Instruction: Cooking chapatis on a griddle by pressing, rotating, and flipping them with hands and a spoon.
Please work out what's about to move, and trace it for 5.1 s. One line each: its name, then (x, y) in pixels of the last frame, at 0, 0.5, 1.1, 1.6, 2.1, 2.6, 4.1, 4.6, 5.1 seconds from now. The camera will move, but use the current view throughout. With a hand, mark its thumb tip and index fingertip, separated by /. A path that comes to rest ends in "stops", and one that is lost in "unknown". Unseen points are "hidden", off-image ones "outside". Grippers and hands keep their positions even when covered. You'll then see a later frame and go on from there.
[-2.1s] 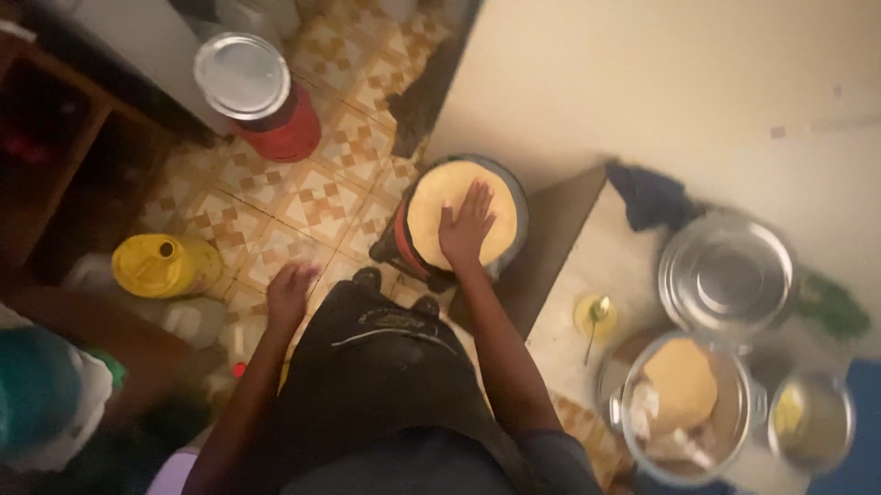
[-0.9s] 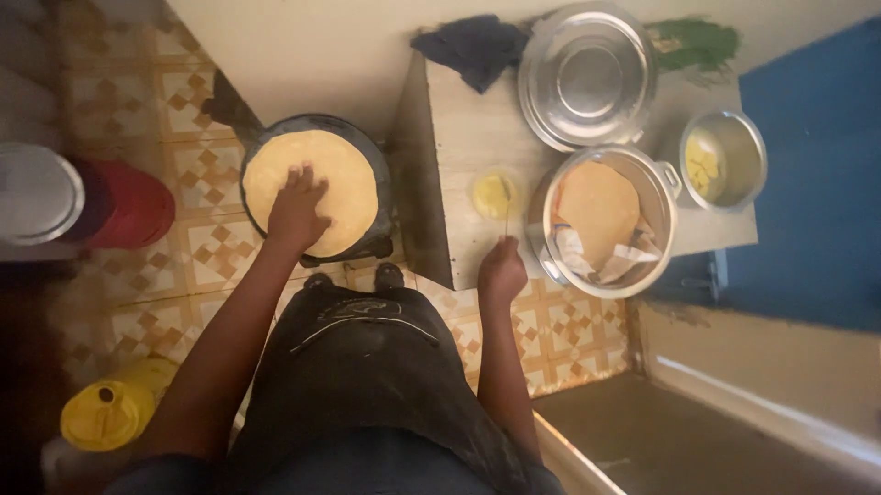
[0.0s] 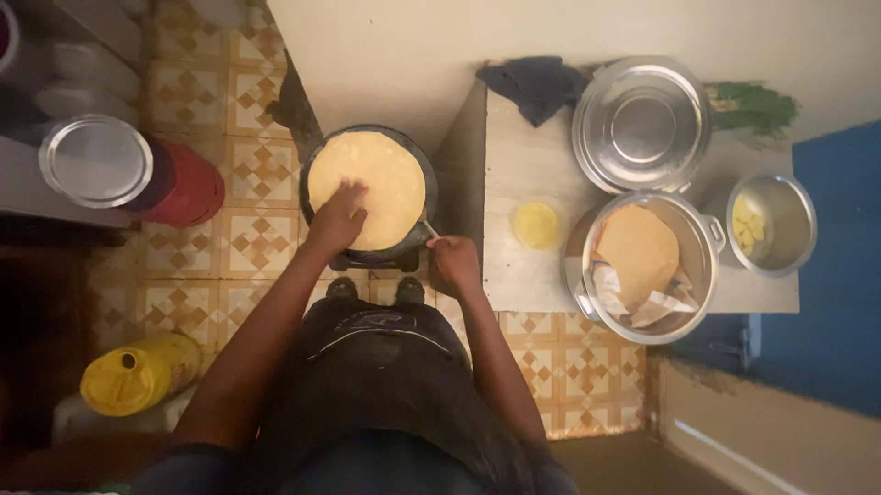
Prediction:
metal spoon: (428, 228) (353, 215) (443, 209) (385, 203) (357, 213) (413, 225) (369, 200) (411, 201) (431, 195)
large pale chapati: (366, 190) (313, 179) (359, 185) (348, 184) (305, 179) (351, 188) (308, 174) (313, 171) (335, 180)
brown-spotted chapati: hidden (334, 186) hidden hidden (306, 177) hidden (311, 156) (354, 186) (354, 186)
left hand: (365, 209)/(366, 185) (293, 202)/(326, 178) (377, 214)/(363, 172) (335, 176)/(349, 166) (299, 195)/(329, 178) (368, 182)/(367, 169) (337, 178)/(341, 171) (335, 177)/(338, 167) (367, 192)/(340, 163)
right hand: (438, 238)/(430, 240) (361, 259)/(372, 259) (453, 231)/(449, 244) (397, 224)/(397, 214) (366, 258)/(368, 235) (410, 236)/(418, 246) (372, 236)/(371, 213) (420, 224)/(413, 219) (443, 221)/(434, 216)

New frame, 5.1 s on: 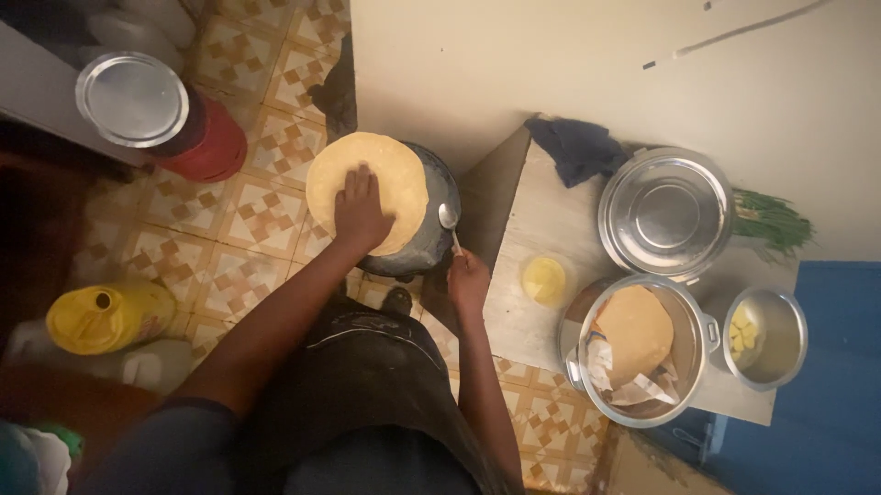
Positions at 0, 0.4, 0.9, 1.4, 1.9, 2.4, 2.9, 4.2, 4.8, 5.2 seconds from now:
metal spoon: (452, 228) (449, 236) (442, 231) (451, 232) (436, 252) (434, 237) (434, 253) (429, 247) (427, 242) (427, 252)
large pale chapati: (366, 193) (390, 186) stops
left hand: (393, 212)/(374, 177) (392, 217)/(407, 182) (418, 213)/(418, 199) (410, 215)/(411, 205) (413, 232)/(417, 208) (395, 215)/(402, 198) (397, 222)/(404, 208) (392, 220)/(403, 206) (388, 212)/(395, 198) (390, 227)/(398, 211)

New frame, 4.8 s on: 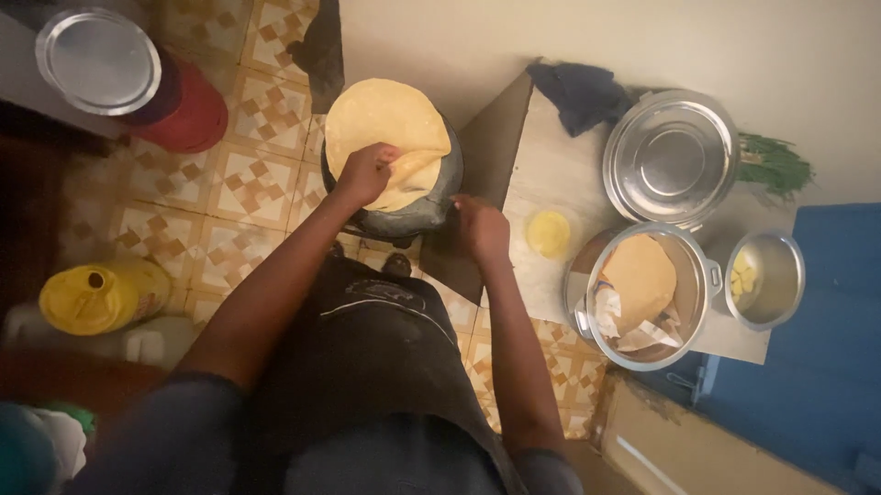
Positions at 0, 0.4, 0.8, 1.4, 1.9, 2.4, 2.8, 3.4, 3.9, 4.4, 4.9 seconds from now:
metal spoon: (435, 198) (435, 208) (437, 214) (440, 210) (430, 222) (423, 238) (408, 224) (455, 246) (462, 196) (365, 175) (434, 194)
large pale chapati: (384, 135) (387, 138) (388, 140) (388, 140) (386, 142) (386, 142) (386, 142) (386, 142) (385, 138) (334, 133) (362, 132)
brown-spotted chapati: (410, 190) hidden hidden hidden hidden hidden hidden hidden hidden (363, 149) (410, 157)
left hand: (392, 169)/(398, 154) (395, 185)/(402, 168) (397, 187)/(403, 170) (390, 187)/(404, 170) (370, 201)/(375, 193) (325, 276)/(331, 281) (276, 292)/(281, 300) (272, 290)/(273, 293) (386, 171)/(390, 158) (341, 157)/(358, 157) (380, 136)/(377, 137)
right hand: (460, 204)/(456, 201) (466, 211)/(459, 208) (464, 219)/(460, 213) (470, 219)/(460, 211) (467, 250)/(455, 233) (457, 267)/(446, 252) (435, 243)/(426, 229) (485, 282)/(477, 262) (467, 217)/(462, 213) (369, 219)/(374, 197) (445, 207)/(440, 204)

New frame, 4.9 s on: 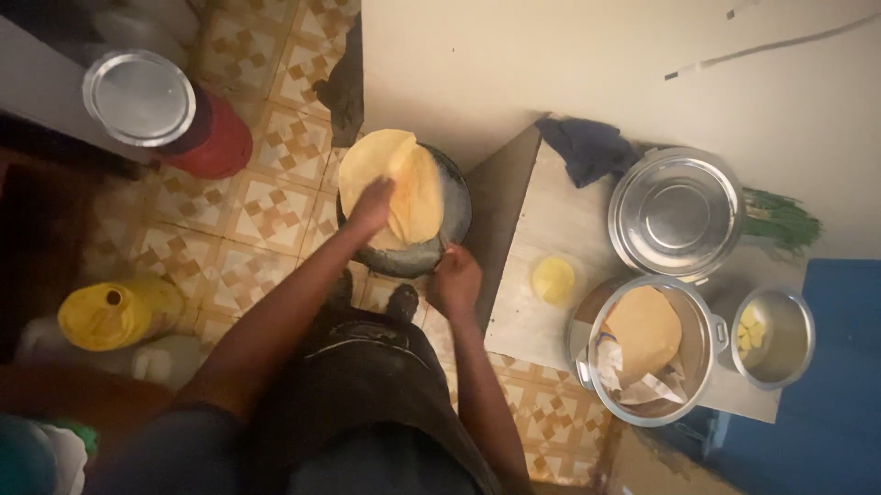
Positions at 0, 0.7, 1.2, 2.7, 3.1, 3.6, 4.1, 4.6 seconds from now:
metal spoon: (439, 237) hidden hidden (477, 271) (487, 263) (448, 254) (424, 275) (549, 301)
large pale chapati: (374, 173) (305, 178) (315, 178) (408, 204) (407, 210) (404, 205) (393, 207) (399, 205)
brown-spotted chapati: (418, 201) (421, 173) (401, 213) hidden hidden hidden hidden hidden
left hand: (391, 180)/(388, 179) (250, 155)/(296, 144) (296, 177)/(301, 151) (412, 223)/(416, 197) (399, 233)/(415, 208) (408, 209)/(416, 194) (416, 226)/(419, 216) (406, 237)/(414, 194)
right hand: (449, 250)/(445, 246) (456, 203)/(457, 229) (434, 276)/(437, 290) (483, 298)/(474, 316) (490, 295)/(479, 293) (453, 258)/(442, 262) (423, 284)/(425, 285) (537, 336)/(529, 331)

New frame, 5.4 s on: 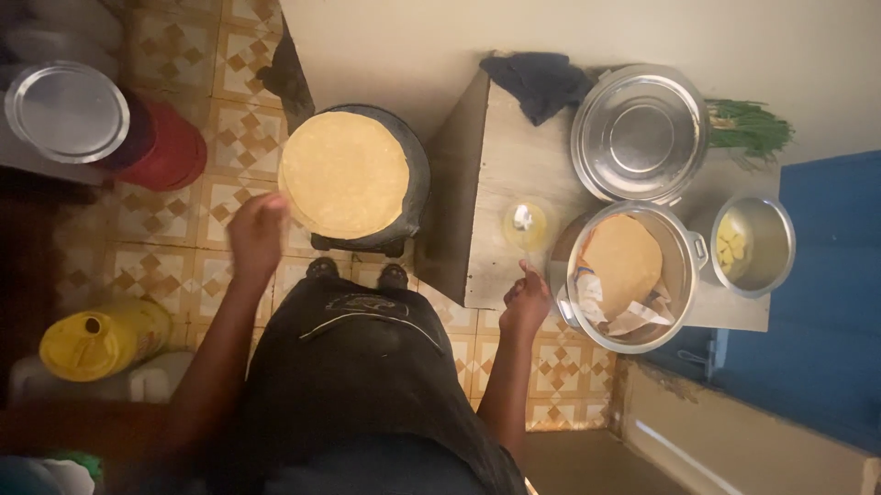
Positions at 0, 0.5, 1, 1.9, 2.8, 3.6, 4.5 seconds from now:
metal spoon: (524, 231) (519, 230) (432, 176) (376, 211) (427, 233) (397, 243) (370, 230)
large pale chapati: (343, 175) (343, 175) (343, 175) (333, 164) (368, 171) (363, 165) (335, 169)
left hand: (277, 207)/(282, 202) (231, 234)/(250, 242) (299, 215)/(307, 227) (332, 174)/(352, 162) (380, 207)/(373, 162) (361, 198)/(366, 163) (325, 187)/(355, 180)
right hand: (527, 268)/(522, 261) (523, 269)/(519, 258) (441, 205)/(437, 201) (374, 221)/(377, 237) (446, 252)/(440, 247) (420, 260)/(409, 264) (372, 253)/(379, 233)

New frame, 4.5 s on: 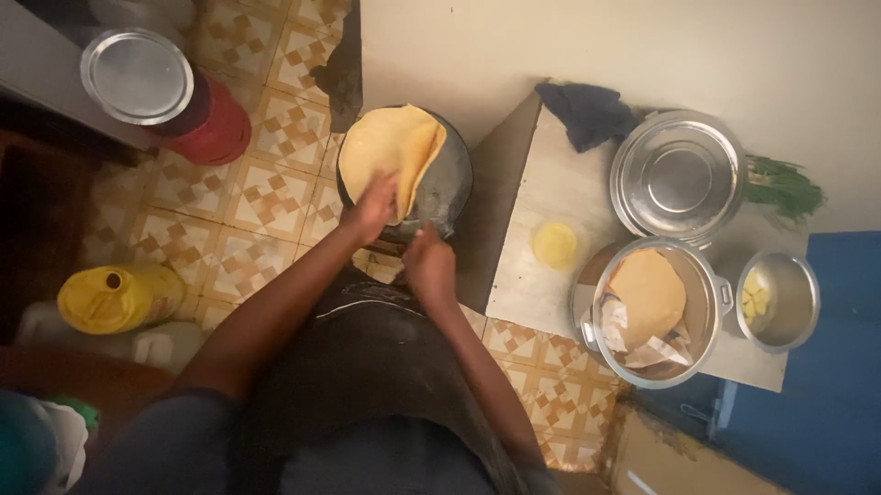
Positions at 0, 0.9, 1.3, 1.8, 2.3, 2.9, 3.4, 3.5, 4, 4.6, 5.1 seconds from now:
metal spoon: (417, 217) (451, 214) (401, 186) (472, 215) (477, 212) (443, 214) (433, 214) (446, 225) (465, 221) (430, 226) (430, 229)
large pale chapati: (385, 159) (395, 165) (356, 149) (400, 163) (405, 158) (395, 159) (392, 158) (395, 161) (395, 156) (397, 158) (402, 158)
left hand: (377, 173)/(404, 171) (406, 177)/(403, 158) (358, 163)/(385, 158) (410, 192)/(405, 147) (406, 189)/(416, 153) (398, 183)/(413, 155) (410, 174)/(418, 168) (415, 184)/(408, 165) (393, 183)/(408, 168) (390, 213)/(394, 199) (406, 191)/(398, 193)
right hand: (415, 239)/(424, 221) (457, 231)/(445, 227) (400, 229)/(407, 207) (482, 245)/(477, 231) (483, 242)/(480, 230) (449, 225)/(444, 215) (428, 222)/(429, 211) (452, 233)/(446, 225) (474, 247)/(471, 236) (446, 237)/(436, 228) (445, 237)/(437, 228)

